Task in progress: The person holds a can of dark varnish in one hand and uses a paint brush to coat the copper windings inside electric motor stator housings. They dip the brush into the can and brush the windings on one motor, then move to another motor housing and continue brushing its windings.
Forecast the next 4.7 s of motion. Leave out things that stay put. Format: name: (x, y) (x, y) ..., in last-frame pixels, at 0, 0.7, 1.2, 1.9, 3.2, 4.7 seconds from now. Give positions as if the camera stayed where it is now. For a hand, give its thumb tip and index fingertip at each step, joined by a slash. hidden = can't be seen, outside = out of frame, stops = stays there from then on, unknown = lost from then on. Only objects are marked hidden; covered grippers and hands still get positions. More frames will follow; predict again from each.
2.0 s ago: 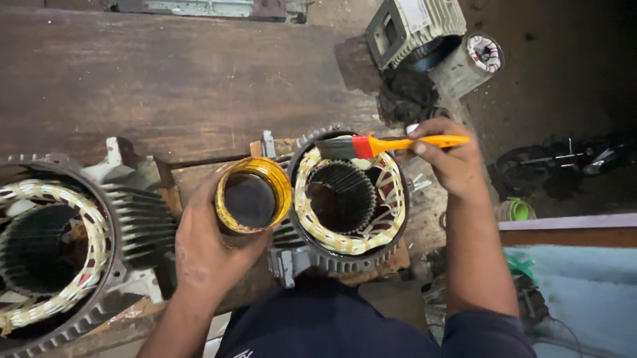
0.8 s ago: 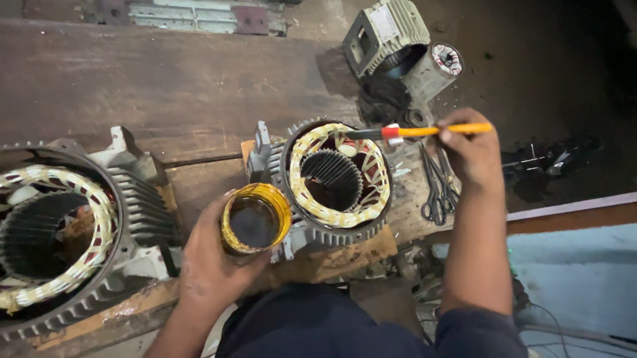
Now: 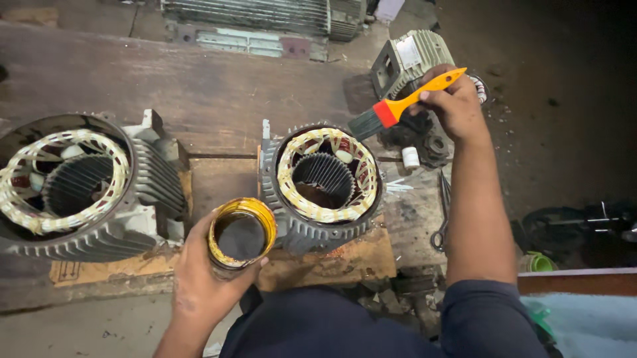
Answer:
orange-handled paint brush: (403, 103) (362, 139) (329, 148) (340, 155) (347, 156) (337, 160)
yellow-rimmed varnish can: (242, 236) (227, 234) (207, 215) (215, 197) stops
left hand: (262, 259)/(214, 210) (246, 258)/(196, 206) (222, 244)/(180, 187) (228, 225)/(193, 167) (231, 227)/(201, 171) (227, 227)/(194, 170)
right hand: (420, 96)/(419, 83) (361, 141)/(358, 130) (351, 164)/(341, 147) (353, 168)/(353, 151) (359, 173)/(357, 158) (347, 173)/(345, 157)

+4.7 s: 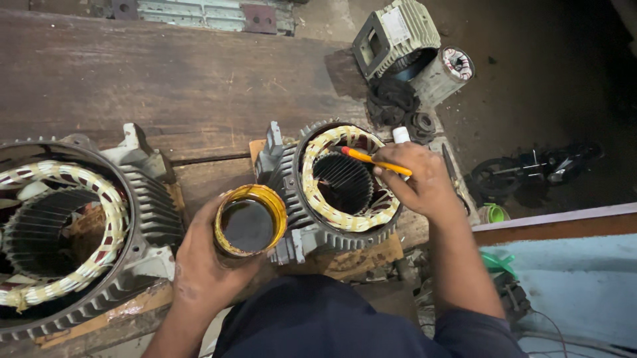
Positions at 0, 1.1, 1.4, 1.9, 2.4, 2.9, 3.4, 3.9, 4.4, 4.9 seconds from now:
orange-handled paint brush: (369, 159) (381, 160) (407, 156) (391, 159) (382, 160) (428, 158) (363, 189) (406, 146) (453, 159) (451, 123)
yellow-rimmed varnish can: (250, 223) (248, 218) (249, 218) (248, 220) (250, 221) (258, 222) (314, 210) (344, 211) (358, 206) (341, 196)
left hand: (265, 249)/(219, 193) (266, 245)/(218, 189) (266, 245)/(218, 190) (267, 248)/(216, 192) (264, 248)/(218, 191) (275, 250)/(227, 192) (325, 242)/(288, 179) (349, 236)/(317, 188) (367, 228)/(330, 187) (355, 215)/(311, 182)
right hand: (380, 172)/(380, 156) (391, 166)/(394, 154) (416, 158)/(421, 149) (391, 164)/(396, 151) (386, 169)/(391, 155) (437, 161)/(446, 151) (370, 197)/(365, 176) (420, 134)/(422, 110) (482, 169)/(473, 162) (484, 116)/(476, 104)

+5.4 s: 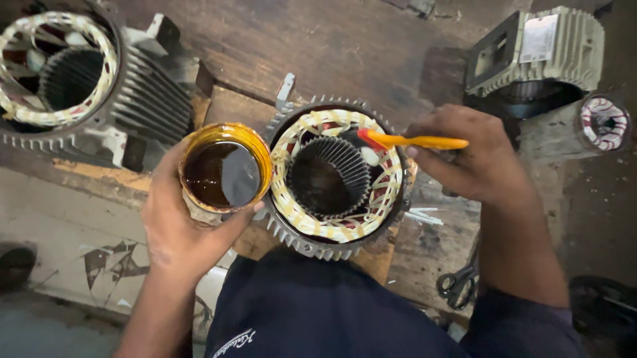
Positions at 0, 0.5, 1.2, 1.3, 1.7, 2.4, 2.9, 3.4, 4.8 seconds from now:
orange-handled paint brush: (396, 141) (350, 143) (373, 145) (368, 137) (371, 152) (360, 188) (351, 185) (367, 182) (303, 173)
yellow-rimmed varnish can: (226, 170) (215, 187) (211, 198) (211, 201) (213, 197) (200, 160) (208, 153) (207, 145) (220, 148)
left hand: (254, 200)/(189, 138) (245, 216)/(175, 162) (242, 226)/(172, 174) (244, 228)/(177, 174) (238, 226)/(174, 168) (210, 200)/(176, 115) (211, 195)/(195, 105) (207, 186)/(193, 97) (216, 187)/(200, 93)
right hand: (415, 152)/(412, 132) (364, 162)/(357, 147) (368, 156)/(379, 136) (361, 145)/(378, 129) (352, 166)/(367, 145) (336, 183)/(361, 171) (332, 167)/(360, 170) (346, 166)/(384, 161) (310, 176)/(329, 164)

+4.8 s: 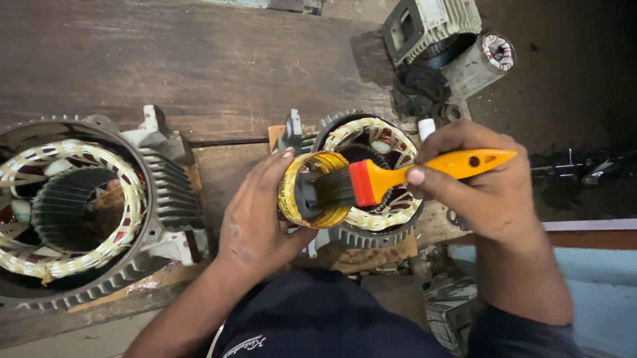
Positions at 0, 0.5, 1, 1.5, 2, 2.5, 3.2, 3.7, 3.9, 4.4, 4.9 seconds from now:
orange-handled paint brush: (403, 176) (445, 168) (435, 172) (476, 189) (424, 170) (416, 160) (409, 174) (482, 112) (451, 173) (462, 178) (489, 150)
yellow-rimmed varnish can: (313, 191) (315, 187) (317, 183) (278, 185) (269, 186) (268, 186) (265, 184) (317, 209) (349, 219) (388, 239) (392, 240)
left hand: (312, 225)/(288, 154) (312, 219)/(291, 150) (313, 218)/(293, 147) (292, 214)/(249, 150) (292, 213)/(237, 150) (293, 210)/(238, 150) (287, 208)/(232, 150) (335, 237)/(280, 185) (358, 248)/(319, 201) (392, 262)/(362, 230) (397, 263)/(367, 237)
right hand: (413, 175)/(422, 160) (473, 162)/(480, 154) (466, 169)/(472, 162) (495, 188)/(499, 182) (420, 176)/(433, 162) (402, 168)/(424, 152) (395, 163)/(414, 160) (526, 101)/(512, 78) (473, 173)/(467, 149) (473, 165)/(468, 152) (511, 136)/(506, 118)

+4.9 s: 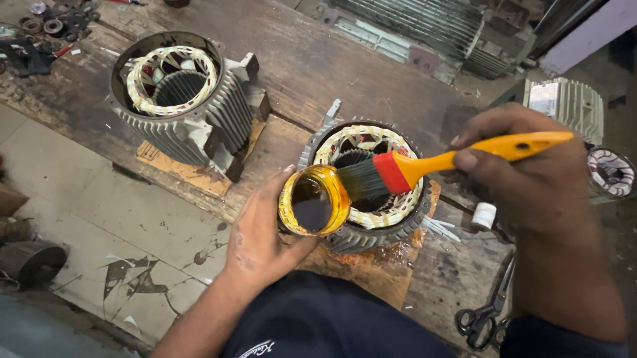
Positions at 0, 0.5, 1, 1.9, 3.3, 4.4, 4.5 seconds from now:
orange-handled paint brush: (438, 163) (456, 190) (418, 185) (400, 168) (428, 124) (413, 128) (425, 125)
yellow-rimmed varnish can: (314, 202) (306, 187) (271, 164) (255, 165) (290, 155) stops
left hand: (313, 236)/(285, 169) (305, 220)/(280, 155) (293, 189)/(253, 138) (281, 191)/(239, 145) (300, 178)/(268, 121) (296, 183)/(270, 122) (298, 179)/(267, 121)
right hand: (462, 154)/(466, 137) (500, 212)/(478, 194) (434, 184)/(430, 175) (403, 175)/(396, 170) (441, 133)/(442, 109) (427, 125)/(428, 111) (448, 123)/(446, 111)

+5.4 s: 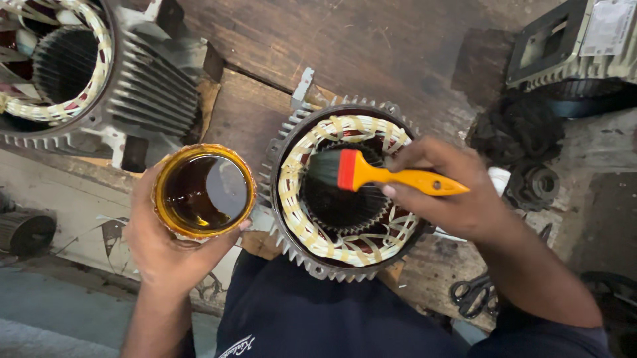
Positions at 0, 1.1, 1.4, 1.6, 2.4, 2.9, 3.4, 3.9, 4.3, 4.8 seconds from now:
orange-handled paint brush: (383, 176) (381, 178) (384, 176) (398, 175) (443, 208) (218, 278) outside outside outside outside
yellow-rimmed varnish can: (205, 193) (190, 223) (190, 229) (188, 238) (135, 217) (108, 228) outside outside outside outside
left hand: (247, 219)/(168, 158) (231, 243)/(147, 191) (229, 251)/(157, 200) (226, 260)/(155, 203) (159, 256)/(121, 168) (125, 264)/(94, 180) outside outside outside outside
right hand: (392, 192)/(398, 171) (380, 188)/(399, 172) (383, 187)/(402, 176) (386, 181)/(407, 178) (460, 206)/(467, 220) (218, 285)/(239, 277) (92, 256)/(123, 198) (140, 145)/(161, 136) (121, 150)/(149, 144) (86, 138)/(138, 127)

